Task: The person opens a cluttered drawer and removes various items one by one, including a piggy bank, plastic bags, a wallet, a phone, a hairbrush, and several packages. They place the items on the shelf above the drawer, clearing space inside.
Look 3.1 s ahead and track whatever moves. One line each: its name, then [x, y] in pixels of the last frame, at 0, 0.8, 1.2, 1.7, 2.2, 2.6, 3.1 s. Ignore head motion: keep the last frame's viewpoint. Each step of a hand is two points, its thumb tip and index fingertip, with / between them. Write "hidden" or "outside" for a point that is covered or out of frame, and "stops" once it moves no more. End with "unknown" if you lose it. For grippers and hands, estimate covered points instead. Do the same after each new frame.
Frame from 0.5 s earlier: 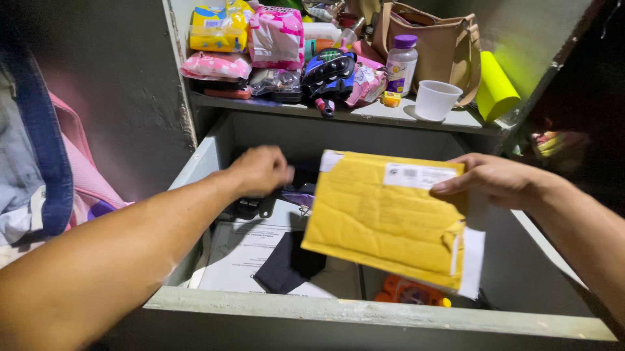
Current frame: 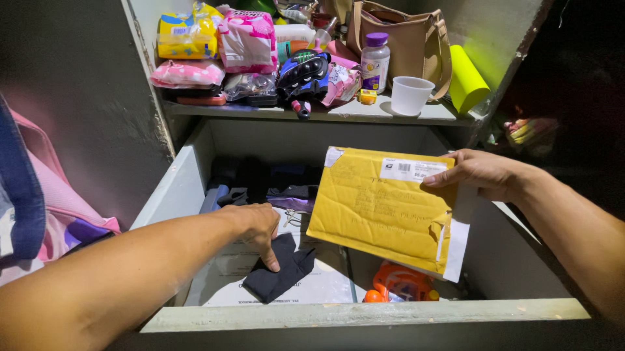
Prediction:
yellow padded envelope: [386, 211] [379, 218] [360, 222] [332, 257] [300, 259] [304, 242] [276, 159]
white documents in clear plastic sleeve: [269, 268] [269, 268] [251, 266] [247, 244] [266, 257] [261, 265] [272, 278]
black folded cloth: [280, 269] [275, 256] [271, 235] hidden hidden hidden hidden
left hand: [274, 275]/[269, 232] [271, 254]/[263, 219] [275, 223]/[276, 200] [302, 202]/[300, 207] [300, 242]/[306, 226] [303, 201]/[310, 171] [145, 94]/[125, 91]
right hand: [427, 182]/[421, 184] [423, 190]/[407, 186] [413, 196]/[396, 191] [374, 226]/[357, 218] [344, 232]/[341, 184] [346, 218]/[334, 207] [342, 136]/[325, 135]

